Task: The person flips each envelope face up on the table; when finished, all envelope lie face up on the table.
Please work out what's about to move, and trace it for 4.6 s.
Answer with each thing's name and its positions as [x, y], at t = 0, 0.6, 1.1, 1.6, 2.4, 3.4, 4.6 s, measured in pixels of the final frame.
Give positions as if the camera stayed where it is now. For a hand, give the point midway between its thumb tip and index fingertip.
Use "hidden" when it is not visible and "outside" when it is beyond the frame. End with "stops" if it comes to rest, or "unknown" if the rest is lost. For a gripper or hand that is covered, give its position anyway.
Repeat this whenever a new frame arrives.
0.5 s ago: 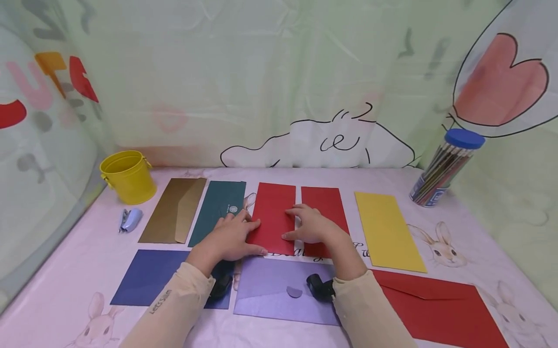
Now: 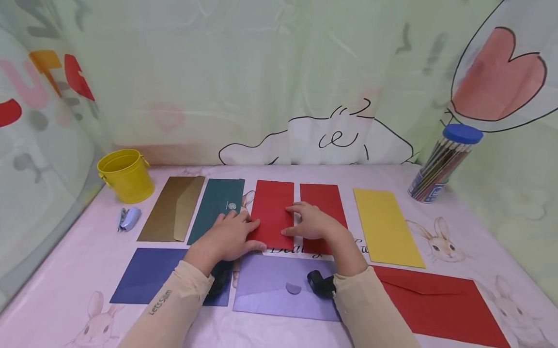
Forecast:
red envelope: [272, 214] [273, 210] [279, 193] [273, 198] [268, 208] stops
left hand: [275, 235] [276, 236] [274, 207] [276, 214] [273, 227] [273, 232] [278, 232]
right hand: [299, 221] [301, 219] [299, 203] [293, 214] [294, 223] stops

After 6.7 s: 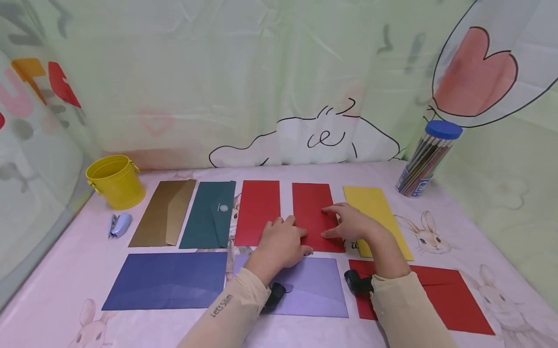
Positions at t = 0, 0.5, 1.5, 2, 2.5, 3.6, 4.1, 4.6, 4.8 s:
red envelope: [315, 217] [316, 215] [304, 195] [313, 201] [311, 214] stops
left hand: [321, 243] [321, 241] [317, 206] [320, 213] [319, 228] [318, 237] stops
right hand: [335, 223] [339, 220] [340, 192] [331, 207] [331, 216] [331, 221] stops

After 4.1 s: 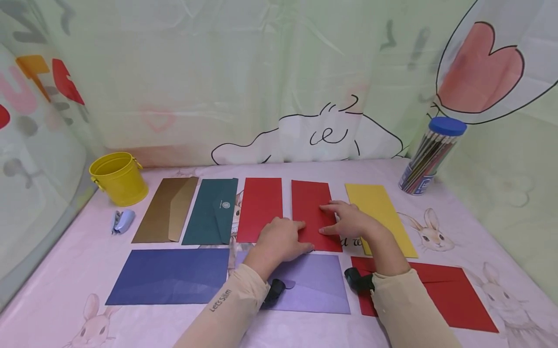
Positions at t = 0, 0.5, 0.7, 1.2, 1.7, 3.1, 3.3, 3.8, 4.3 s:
yellow envelope: [379, 218] [379, 218] [379, 218] [379, 218] [379, 218] [379, 218] [379, 218] [370, 195] hidden
left hand: [321, 236] [321, 237] [321, 237] [324, 235] [355, 238] [388, 253] [388, 255] [398, 226] unknown
right hand: [333, 219] [333, 220] [333, 220] [333, 215] [367, 216] [402, 227] [402, 226] [409, 201] unknown

